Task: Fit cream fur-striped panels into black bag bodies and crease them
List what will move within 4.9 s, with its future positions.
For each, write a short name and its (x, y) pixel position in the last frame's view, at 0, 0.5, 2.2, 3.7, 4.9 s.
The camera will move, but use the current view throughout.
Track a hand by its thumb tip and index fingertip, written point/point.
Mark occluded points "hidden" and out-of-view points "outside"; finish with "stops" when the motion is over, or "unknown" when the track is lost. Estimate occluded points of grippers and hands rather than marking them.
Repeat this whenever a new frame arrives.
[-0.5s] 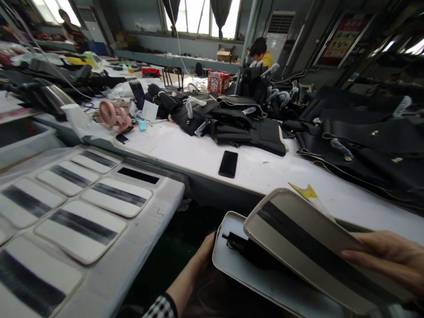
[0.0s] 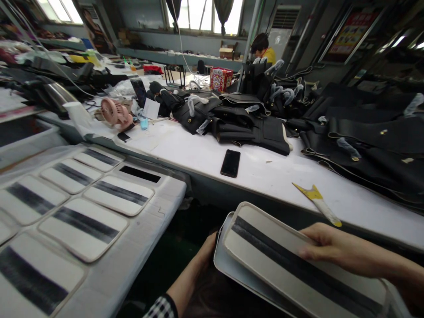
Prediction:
cream panel with dark stripe: (305, 268) (270, 262) (290, 265) (292, 268) hidden
black bag body with cream rim: (248, 281) (236, 280) (247, 299) (233, 288) hidden
left hand: (228, 230)/(231, 234) (225, 229)/(229, 233) (221, 227)/(227, 234) (226, 228)/(229, 223) unknown
right hand: (299, 254)/(306, 266) (279, 246)/(273, 238) (236, 256)/(234, 224) (235, 256)/(233, 225) unknown

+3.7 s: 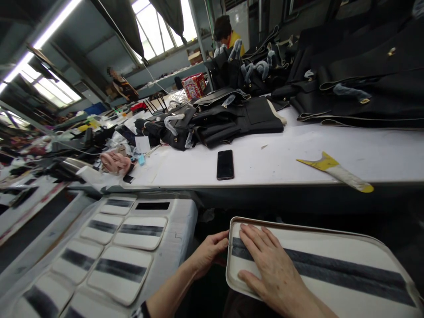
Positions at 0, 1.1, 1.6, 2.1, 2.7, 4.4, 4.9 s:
cream panel with dark stripe: (317, 268) hidden hidden (306, 260) (308, 271) (314, 260) (315, 257)
black bag body with cream rim: (258, 306) hidden hidden (299, 230) (301, 311) (317, 236) (308, 231)

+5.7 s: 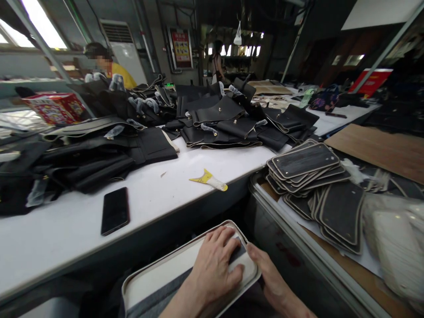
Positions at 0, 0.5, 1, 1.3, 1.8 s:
cream panel with dark stripe: (191, 280) (188, 279) (186, 283) (184, 285) (182, 282)
right hand: (248, 243)/(235, 245) (245, 238)/(245, 251) (243, 240)/(242, 249) (239, 248)/(237, 245) (248, 254)/(242, 240)

